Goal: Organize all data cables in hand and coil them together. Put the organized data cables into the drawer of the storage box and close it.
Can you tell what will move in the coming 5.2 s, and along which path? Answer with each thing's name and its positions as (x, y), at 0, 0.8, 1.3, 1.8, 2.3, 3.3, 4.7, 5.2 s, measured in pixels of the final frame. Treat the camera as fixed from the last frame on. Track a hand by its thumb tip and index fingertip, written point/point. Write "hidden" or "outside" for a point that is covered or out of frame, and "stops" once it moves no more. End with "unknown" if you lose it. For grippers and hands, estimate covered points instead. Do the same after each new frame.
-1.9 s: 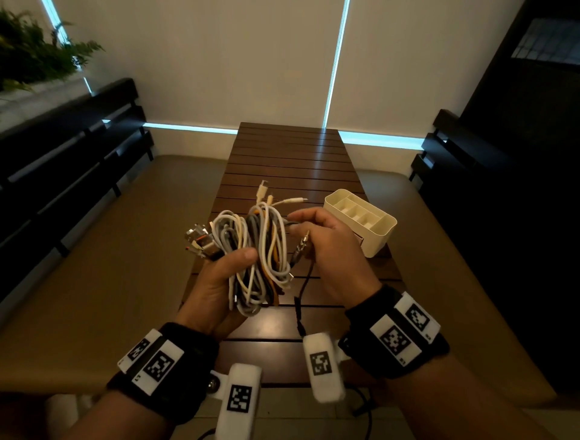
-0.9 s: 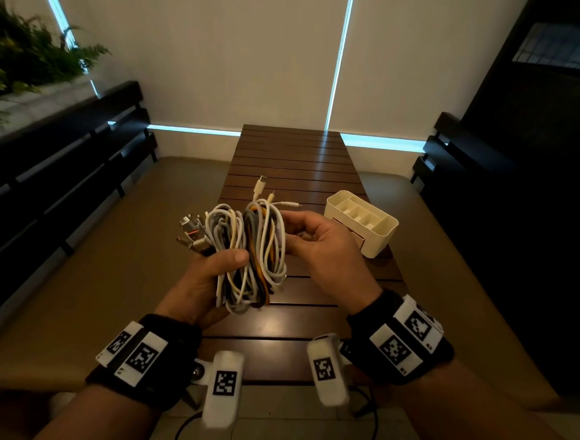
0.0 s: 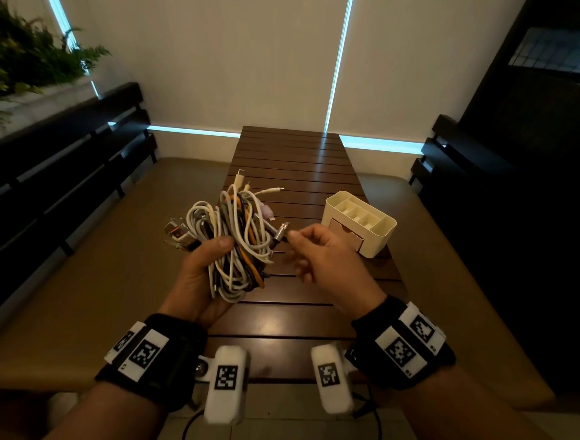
bundle of coiled data cables: (231, 239) (238, 250) (240, 253) (244, 260) (245, 250) (218, 239) (303, 259) (283, 261)
left hand: (238, 230)/(260, 212) (238, 261)/(263, 235) (244, 262)/(265, 238) (253, 268)/(272, 249) (255, 270)/(256, 238) (224, 236)/(242, 224) (319, 262)/(322, 238) (304, 257)/(291, 239)
right hand: (290, 233)/(285, 241) (284, 249)/(282, 220) (275, 237)/(277, 219) (268, 245)/(288, 242) (278, 210)/(287, 183) (249, 216)/(259, 201) (331, 230)/(319, 220) (357, 231)/(356, 231)

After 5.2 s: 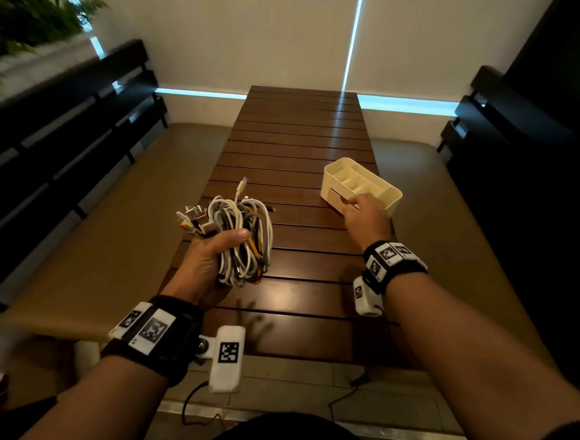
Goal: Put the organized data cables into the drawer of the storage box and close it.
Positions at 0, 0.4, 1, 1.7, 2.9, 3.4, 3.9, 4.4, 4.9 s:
bundle of coiled data cables: (236, 235) (216, 234) (219, 232) (196, 248) (207, 262) (267, 268) (228, 273) (260, 280) (300, 296)
cream storage box with drawer: (361, 188) (361, 195) (307, 225) (287, 238) (287, 251) (293, 255) (286, 253) (286, 252) (282, 250)
left hand: (252, 232)/(255, 211) (224, 237)/(232, 217) (225, 234)/(235, 216) (203, 249)/(216, 229) (210, 265)/(222, 245) (280, 292)/(274, 247) (236, 286)/(235, 259) (270, 304)/(266, 261) (299, 315)/(303, 271)
right hand: (346, 203)/(346, 203) (372, 219)/(378, 209) (335, 243)/(333, 246) (276, 269)/(274, 246) (290, 305)/(291, 305) (286, 322)/(294, 315) (280, 330)/(292, 330) (292, 341)/(296, 331) (307, 341)/(299, 335)

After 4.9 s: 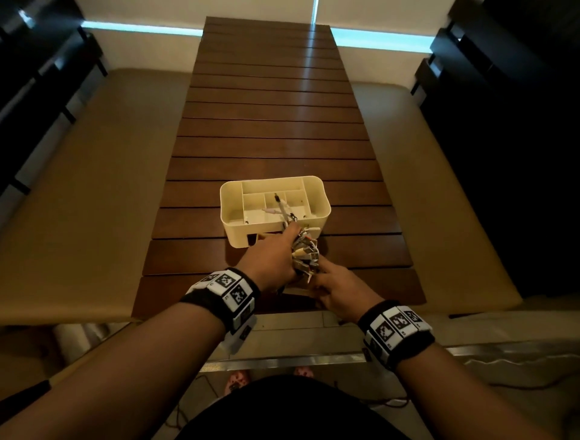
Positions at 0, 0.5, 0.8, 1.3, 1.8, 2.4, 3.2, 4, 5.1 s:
bundle of coiled data cables: (303, 251) (307, 251) (304, 253) (294, 257) (288, 254) (281, 254) (273, 266) (282, 260) (290, 262)
left hand: (304, 271)/(304, 226) (298, 258)/(305, 229) (296, 262)/(299, 221) (294, 281)/(304, 235) (272, 294)/(279, 257) (276, 269)/(280, 256) (281, 284)/(275, 237) (281, 277)/(277, 233) (286, 280)/(288, 239)
right hand: (313, 293)/(304, 289) (312, 281)/(319, 279) (297, 277)/(308, 235) (296, 267)/(297, 238) (296, 273)/(298, 246) (284, 257)/(295, 226) (270, 281)/(265, 240) (287, 269)/(294, 242) (293, 271)/(297, 240)

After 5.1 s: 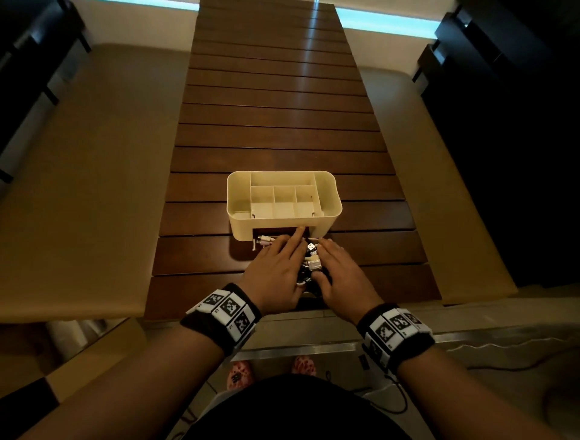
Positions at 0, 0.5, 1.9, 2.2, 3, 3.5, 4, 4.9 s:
bundle of coiled data cables: (309, 261) (302, 266) (302, 256) (299, 258) (286, 267) (294, 263) (293, 260) (299, 270)
left hand: (306, 281)/(306, 237) (307, 283)/(299, 234) (308, 278)/(313, 252) (307, 278)/(306, 247) (281, 257)/(267, 223) (290, 272)/(285, 244) (295, 271)/(285, 243) (298, 278)/(295, 239)
right hand: (313, 271)/(316, 239) (309, 270)/(306, 241) (312, 284)/(312, 278) (315, 267)/(310, 243) (310, 276)/(299, 246) (308, 277)/(296, 247) (296, 280)/(295, 251) (310, 274)/(301, 244)

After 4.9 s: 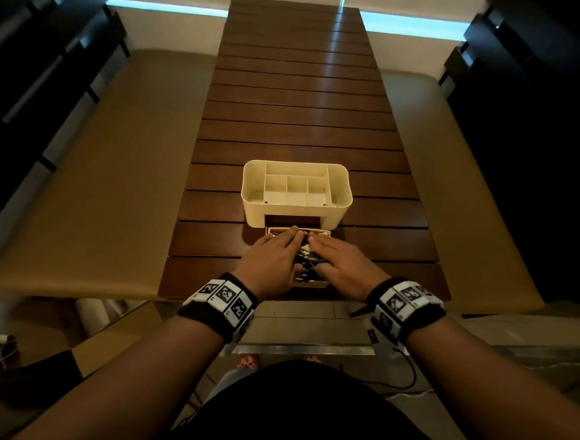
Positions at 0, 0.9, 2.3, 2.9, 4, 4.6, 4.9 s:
bundle of coiled data cables: (305, 258) (307, 256) (311, 254) (308, 255) (288, 256) (280, 246) (280, 244)
left hand: (303, 265)/(303, 227) (315, 277)/(301, 229) (309, 264)/(304, 232) (309, 264)/(318, 239) (279, 230)/(282, 201) (249, 212)/(249, 195) (266, 243)/(267, 245)
right hand: (315, 262)/(309, 233) (317, 267)/(315, 241) (332, 256)/(323, 248) (322, 255)/(320, 262) (298, 275)/(300, 242) (289, 269)/(290, 229) (289, 267)/(290, 229)

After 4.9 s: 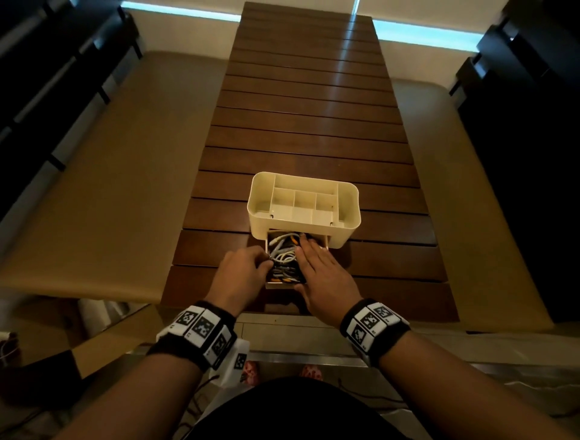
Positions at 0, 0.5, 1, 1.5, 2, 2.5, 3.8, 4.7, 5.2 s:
bundle of coiled data cables: (285, 259) (286, 259) (286, 258) (286, 258) (285, 258) (285, 258) (283, 259) (289, 253) (299, 251)
left hand: (271, 257)/(273, 260) (276, 260)/(263, 258) (268, 252)/(265, 251) (274, 247)/(267, 251) (266, 262)/(264, 263) (271, 259)/(267, 258) (283, 235)/(290, 183) (280, 237)/(286, 223) (285, 242)/(282, 227)
right hand: (294, 282)/(296, 243) (293, 283)/(296, 243) (294, 283)/(297, 242) (293, 282)/(296, 242) (292, 281)/(295, 241) (290, 269)/(295, 242) (282, 284)/(287, 247) (294, 275)/(300, 241) (307, 260)/(317, 206)

